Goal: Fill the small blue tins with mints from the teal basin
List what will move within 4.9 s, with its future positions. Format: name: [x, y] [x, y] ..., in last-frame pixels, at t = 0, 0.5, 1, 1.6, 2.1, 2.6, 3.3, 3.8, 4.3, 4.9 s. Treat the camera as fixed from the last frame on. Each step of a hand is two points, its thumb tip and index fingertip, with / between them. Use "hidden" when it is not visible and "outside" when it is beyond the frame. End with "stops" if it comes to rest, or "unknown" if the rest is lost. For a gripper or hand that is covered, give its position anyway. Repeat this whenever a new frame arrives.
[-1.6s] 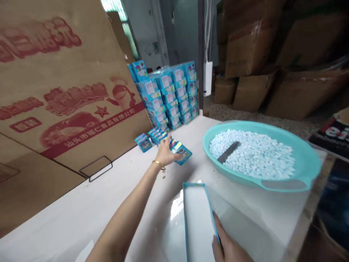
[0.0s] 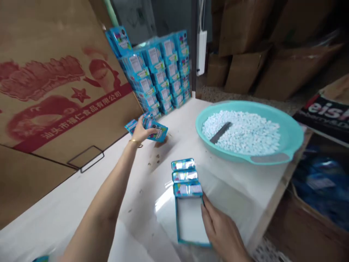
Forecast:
blue cardboard display tray: [192, 211] [195, 222] [194, 215] [195, 216] [191, 211] [190, 207] [189, 210] outside outside outside
bunch of three small blue tins: [185, 178] [187, 178] [189, 176] [192, 175] [189, 178] [189, 178] [190, 181] outside outside outside
bunch of three small blue tins: [156, 131] [200, 237] [197, 228] [195, 230] [194, 224] [188, 210] [187, 221] outside outside outside
clear plastic sleeve: [213, 204] [213, 204] [213, 204] [213, 204] [213, 204] [213, 204] [213, 204] [213, 204] [213, 204] [203, 206]
left hand: [158, 132]/[145, 117] outside/[197, 206] outside/[208, 209] outside/[203, 217] [196, 255]/[204, 209] [197, 233]/[198, 203] [177, 210]/[170, 183] outside unknown

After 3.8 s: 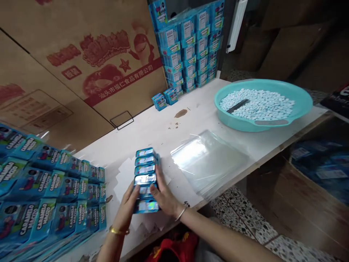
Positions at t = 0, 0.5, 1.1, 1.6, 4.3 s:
blue cardboard display tray: [147, 183] [139, 192] [139, 192] [139, 192] outside
bunch of three small blue tins: [145, 161] [135, 172] [135, 172] [135, 172] [109, 233]
bunch of three small blue tins: [146, 194] [136, 204] [136, 204] [136, 204] outside
clear plastic sleeve: [209, 162] [209, 162] [204, 158] [200, 164] [151, 174]
left hand: [139, 183]/[142, 177] [146, 215]/[149, 202] [180, 180]/[177, 173] [182, 185]/[180, 193] outside/[106, 261]
right hand: [149, 186]/[156, 165] [191, 162]/[195, 161] [196, 174]/[193, 167] [193, 191]/[195, 192] [148, 197]/[138, 193]

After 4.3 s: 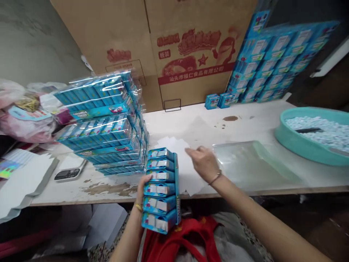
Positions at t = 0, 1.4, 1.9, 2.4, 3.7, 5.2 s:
blue cardboard display tray: [164, 191] [189, 202] [180, 196] [183, 183] [177, 188] [177, 188]
bunch of three small blue tins: [161, 164] [202, 181] [187, 171] [189, 159] [180, 160] [180, 160]
bunch of three small blue tins: [159, 206] [179, 219] [175, 210] [180, 197] [175, 203] [175, 203]
clear plastic sleeve: [188, 149] [207, 157] [194, 156] [191, 145] [186, 145] [176, 171]
left hand: [150, 177]/[157, 179] [190, 186]/[178, 166] [180, 178]/[179, 167] [183, 168]/[181, 160] [173, 152]/[173, 156] [161, 189]/[158, 196]
right hand: [195, 157]/[186, 151] [197, 163]/[192, 162] [199, 170]/[194, 162] [201, 155]/[198, 157] [194, 161]/[193, 166] [192, 189]/[193, 196]

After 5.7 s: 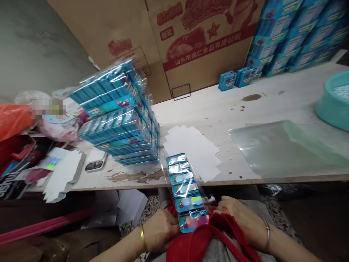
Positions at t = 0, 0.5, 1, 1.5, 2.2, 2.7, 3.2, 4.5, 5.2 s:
blue cardboard display tray: [185, 194] [185, 163] [194, 158] [194, 154] [201, 153] [154, 107] [92, 116] [99, 107] [99, 107]
bunch of three small blue tins: [179, 169] [178, 151] [180, 147] [180, 144] [187, 143] [90, 106] [30, 120] [43, 117] hidden
bunch of three small blue tins: [190, 205] [192, 172] [206, 161] [207, 157] [216, 154] [166, 94] [83, 107] [88, 106] hidden
clear plastic sleeve: [184, 188] [185, 161] [194, 155] [193, 151] [199, 150] [156, 100] [90, 109] [102, 97] [102, 97]
white and blue foldable tray blank: [192, 151] [192, 151] [192, 151] [192, 151] [192, 151] [192, 151] [192, 151] [192, 151] [205, 162]
left hand: [183, 238]/[178, 238] [190, 191]/[186, 193] [213, 183]/[205, 181] [173, 140]/[167, 139] [175, 143]/[174, 148] [61, 112]/[66, 120] [24, 112]/[26, 117] [79, 145]/[67, 135] [192, 184]/[201, 180]
right hand: [213, 220]/[221, 228] [207, 184]/[202, 168] [223, 164]/[220, 162] [218, 159]/[219, 167] [238, 158]/[238, 163] unknown

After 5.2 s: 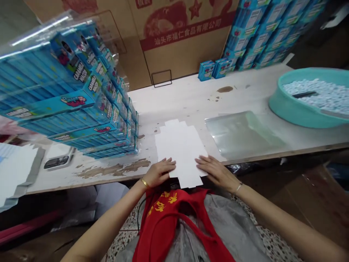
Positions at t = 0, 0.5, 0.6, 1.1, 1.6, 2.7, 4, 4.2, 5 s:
white and blue foldable tray blank: [182, 151] [182, 148] [183, 149] [179, 145] [180, 142] [173, 141] [173, 139] [167, 143] [179, 153]
left hand: [170, 173]/[178, 169] [180, 167]/[177, 169] [181, 166]/[178, 168] [181, 165]/[180, 166] [184, 172]/[182, 169] [178, 170]/[168, 150] [183, 167]/[182, 167] [185, 169]/[185, 164] [175, 137]/[175, 139]
right hand: [208, 173]/[197, 165] [204, 167]/[199, 168] [208, 169]/[199, 168] [196, 170]/[185, 166] [197, 171]/[188, 162] [188, 165]/[182, 159] [189, 159]/[191, 146] [189, 156]/[187, 148] [202, 148]/[190, 143]

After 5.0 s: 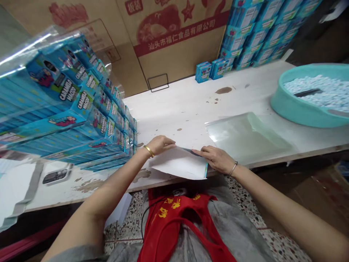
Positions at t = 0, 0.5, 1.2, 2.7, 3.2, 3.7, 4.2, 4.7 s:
left hand: [175, 146]/[175, 147] [175, 150]/[174, 150] [176, 150]/[177, 151] [177, 180]/[173, 176] [174, 173]/[173, 171] [174, 172]/[175, 169] [178, 172]/[177, 173] [166, 163]/[176, 161]
right hand: [204, 156]/[191, 151] [196, 155]/[195, 154] [194, 152]/[192, 153] [198, 177]/[186, 170] [192, 171]/[196, 171] [192, 171]/[195, 170] [193, 165]/[194, 161] [185, 184]/[184, 174]

